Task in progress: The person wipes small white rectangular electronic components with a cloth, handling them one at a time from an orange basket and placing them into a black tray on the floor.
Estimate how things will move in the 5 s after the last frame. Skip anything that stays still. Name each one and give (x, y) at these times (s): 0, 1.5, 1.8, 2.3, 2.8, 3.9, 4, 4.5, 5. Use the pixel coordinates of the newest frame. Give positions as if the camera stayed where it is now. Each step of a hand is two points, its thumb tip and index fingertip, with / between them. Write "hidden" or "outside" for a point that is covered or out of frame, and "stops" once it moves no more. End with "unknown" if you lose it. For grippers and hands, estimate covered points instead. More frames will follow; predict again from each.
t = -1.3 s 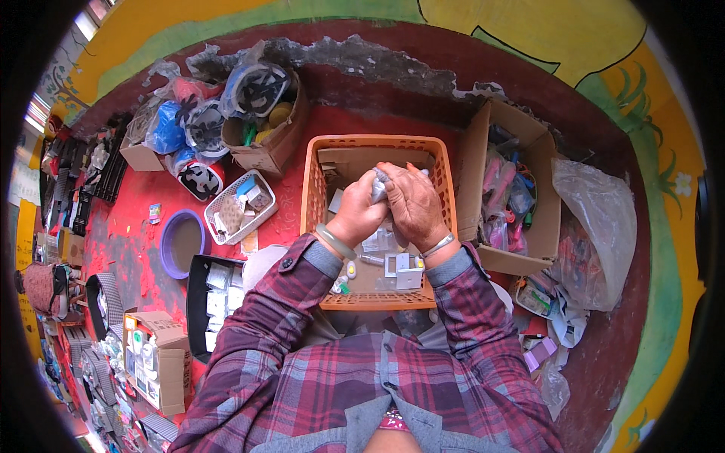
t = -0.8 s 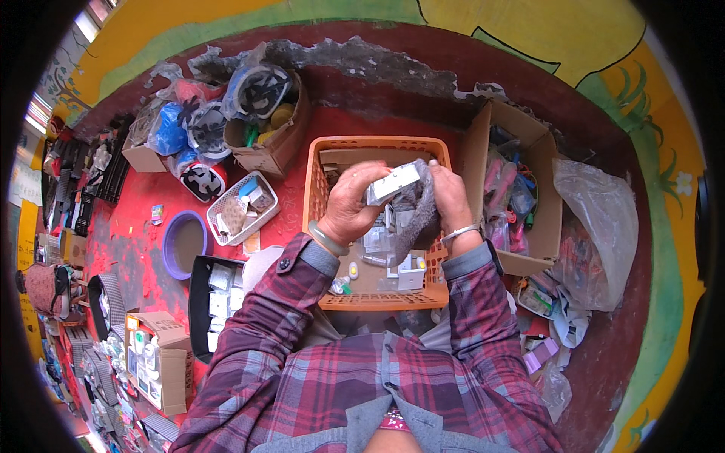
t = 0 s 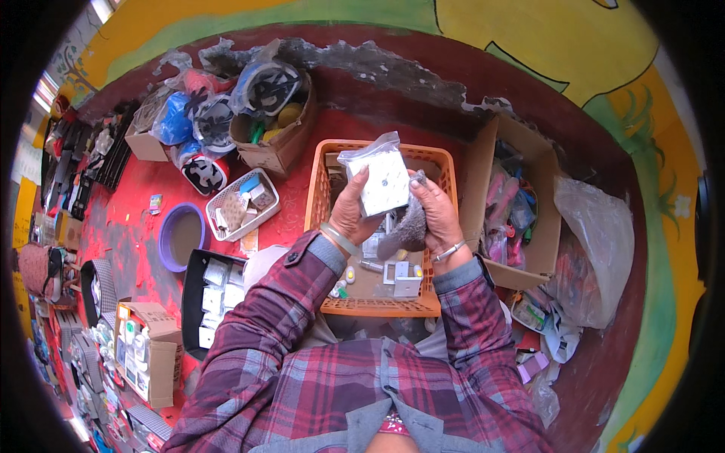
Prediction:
white component in clear plastic bag: (379, 178) (374, 159) (393, 199) (389, 238) (383, 240) (393, 245) (388, 238) (373, 225) (373, 231)
gray cloth: (406, 224) (376, 195) (433, 189) (426, 202) (408, 211) (417, 205) (431, 198) (426, 202) (415, 217)
left hand: (362, 165)/(391, 157) (359, 165)/(398, 168) (392, 187)/(410, 175) (396, 222)/(409, 222) (394, 236)/(410, 229) (387, 251)/(407, 237) (375, 248)/(408, 225) (356, 235)/(389, 209) (364, 239)/(388, 222)
right hand: (417, 179)/(406, 171) (377, 212)/(380, 182) (453, 168)/(437, 164) (456, 181)/(418, 166) (405, 204)/(398, 189) (414, 192)/(421, 193) (437, 182)/(442, 183) (457, 171)/(419, 163) (402, 215)/(396, 205)

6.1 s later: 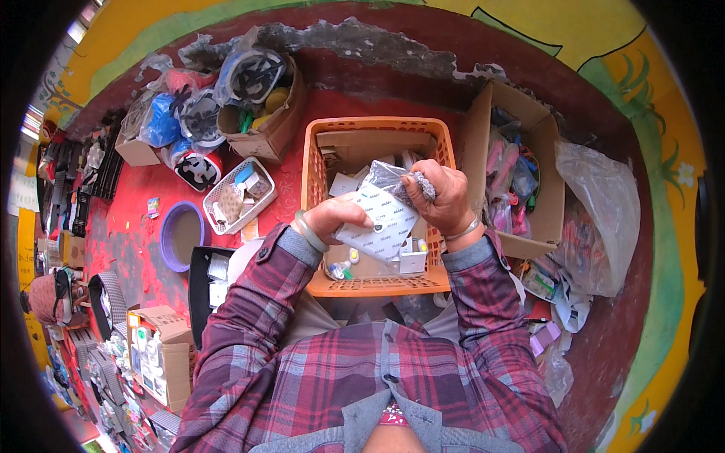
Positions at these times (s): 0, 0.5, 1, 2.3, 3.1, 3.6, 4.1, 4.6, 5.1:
white component in clear plastic bag: (379, 216) (353, 188) (359, 170) (352, 137) (364, 165) (361, 143) (368, 153) (375, 155) (372, 138)
gray cloth: (421, 185) (486, 164) (386, 170) (378, 159) (431, 160) (370, 181) (411, 177) (405, 166) (379, 176)
left hand: (366, 223)/(393, 205) (337, 202)/(377, 177) (353, 161)/(374, 149) (328, 143)/(367, 138) (334, 137)/(374, 137) (351, 144)/(373, 147) (353, 145)/(368, 138) (353, 143)/(377, 137) (362, 153)/(387, 143)
right hand: (402, 178)/(412, 176) (501, 135)/(495, 139) (381, 174)/(388, 141) (352, 215)/(346, 173) (454, 134)/(435, 136) (366, 189)/(367, 155) (406, 156)/(399, 140) (407, 158)/(404, 133) (375, 172)/(377, 139)

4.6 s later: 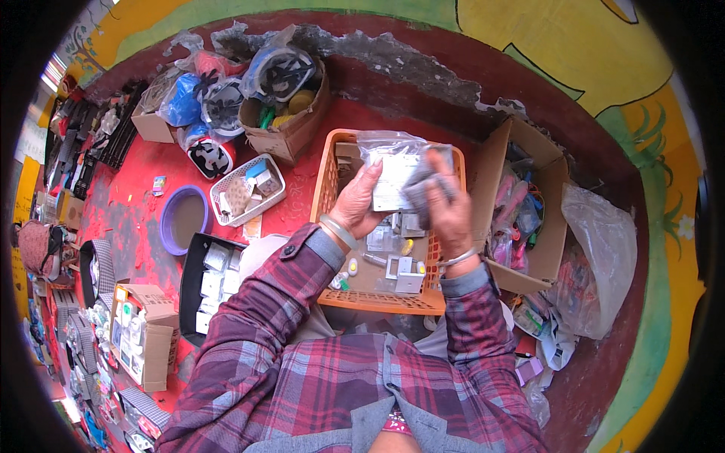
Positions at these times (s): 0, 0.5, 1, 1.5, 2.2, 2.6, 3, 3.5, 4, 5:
white component in clear plastic bag: (395, 174) (396, 158) (403, 185) (404, 198) (414, 211) (403, 212) (386, 236) (390, 238) (400, 238) (396, 228)
gray cloth: (424, 190) (397, 196) (449, 194) (450, 197) (455, 200) (484, 188) (437, 210) (420, 204) (426, 201) (414, 190)
left hand: (377, 159)/(399, 157) (386, 171)/(409, 165) (395, 179)/(405, 163) (396, 196)/(412, 177) (413, 214)/(426, 195) (396, 213)/(412, 196) (392, 229)/(407, 217) (398, 226)/(408, 218) (405, 229)/(416, 222) (403, 220)/(413, 189)
right hand: (427, 183)/(427, 158) (394, 191)/(401, 159) (463, 167)/(448, 160) (483, 170)/(458, 146) (458, 180)/(465, 171) (514, 172)/(499, 158) (466, 175)/(430, 163) (409, 200)/(412, 191) (423, 192)/(429, 187) (415, 194)/(416, 165)

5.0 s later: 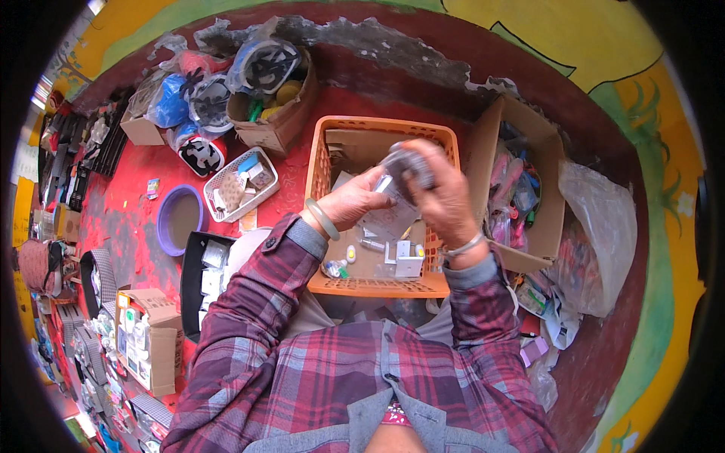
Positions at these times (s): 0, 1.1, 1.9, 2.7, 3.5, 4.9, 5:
white component in clear plastic bag: (392, 211) (382, 172) (380, 168) (380, 146) (373, 164) (377, 145) (378, 146)
gray cloth: (408, 170) (452, 168) (398, 171) (385, 178) (412, 163) (415, 176) (438, 162)
left hand: (398, 202)/(407, 170) (375, 172)/(385, 143) (365, 145)/(393, 146) (354, 147)/(381, 148) (368, 152)/(380, 145) (358, 137)/(381, 132) (372, 155)/(382, 134)
right hand: (409, 174)/(408, 144) (460, 171)/(453, 154) (391, 173)/(396, 147) (377, 196)/(360, 169) (407, 161)/(409, 133) (402, 176)/(410, 149) (437, 156)/(437, 132)

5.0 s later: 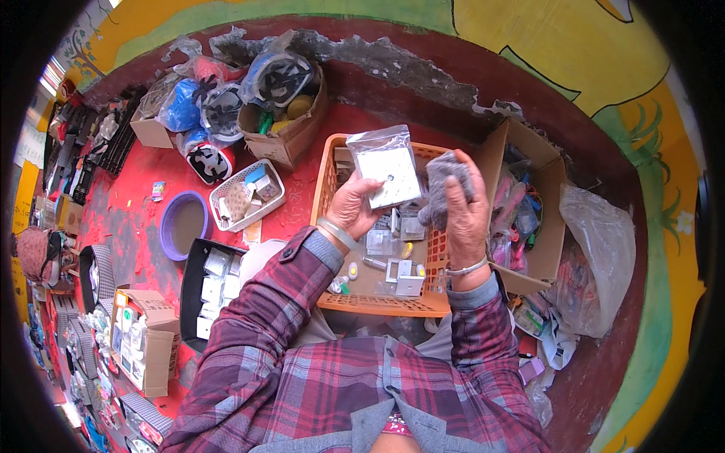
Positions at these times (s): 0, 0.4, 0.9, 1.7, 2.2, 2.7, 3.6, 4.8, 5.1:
white component in clear plastic bag: (386, 169) (408, 168) (403, 214) (377, 263) (391, 260) (397, 252) (374, 226) (365, 210) (370, 233)
gray cloth: (444, 187) (383, 200) (479, 197) (402, 221) (411, 217) (424, 210) (440, 239) (464, 218) (446, 235)
left hand: (381, 177)/(390, 157) (390, 189)/(409, 178) (381, 235)/(408, 195) (376, 257)/(393, 251) (385, 261)/(405, 246) (389, 257)/(408, 240) (363, 231)/(378, 217) (350, 213)/(371, 190) (356, 237)/(375, 221)
right hand: (443, 181)/(444, 157) (388, 209)/(390, 181) (496, 177)/(475, 169) (391, 231)/(395, 220) (403, 221)/(413, 212) (421, 212)/(428, 201) (444, 211)/(439, 221) (435, 207)/(446, 186) (429, 209)/(418, 193)

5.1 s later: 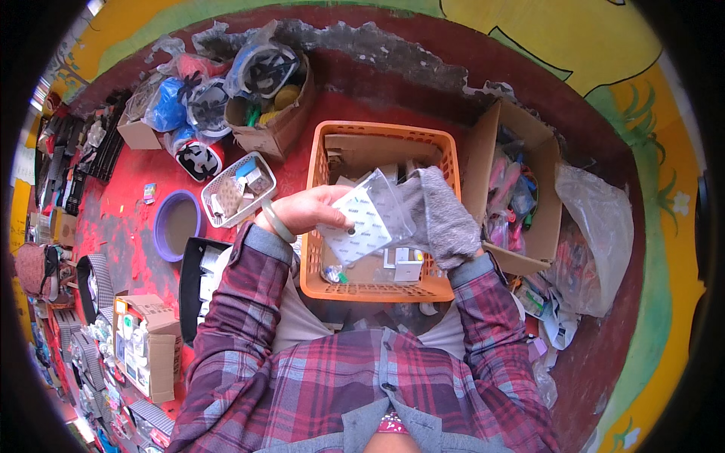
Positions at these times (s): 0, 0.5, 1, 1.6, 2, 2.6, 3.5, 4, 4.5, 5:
white component in clear plastic bag: (365, 219) (374, 233) (377, 253) (379, 254) (364, 197) (378, 209) (383, 159) (380, 179) (379, 162) (378, 188)
gray cloth: (442, 217) (418, 223) (418, 223) (424, 220) (465, 204) (416, 209) (388, 206) (421, 198) (390, 205) (426, 205)
left hand: (350, 224)/(369, 206) (376, 225)/(389, 221) (400, 235)/(410, 210) (394, 242)/(406, 217) (356, 177)/(368, 178) (372, 176)/(391, 187) (371, 176)/(388, 172) (361, 161)/(382, 151) (371, 180)/(388, 172) (351, 156)/(375, 153)
right hand: (423, 191)/(411, 175) (390, 209)/(386, 186) (389, 220)/(380, 199) (400, 215)/(384, 197) (450, 190)/(452, 158) (398, 189)/(401, 159) (369, 195)/(382, 167) (384, 192)/(409, 161) (375, 192)/(385, 167) (418, 161)/(399, 163)

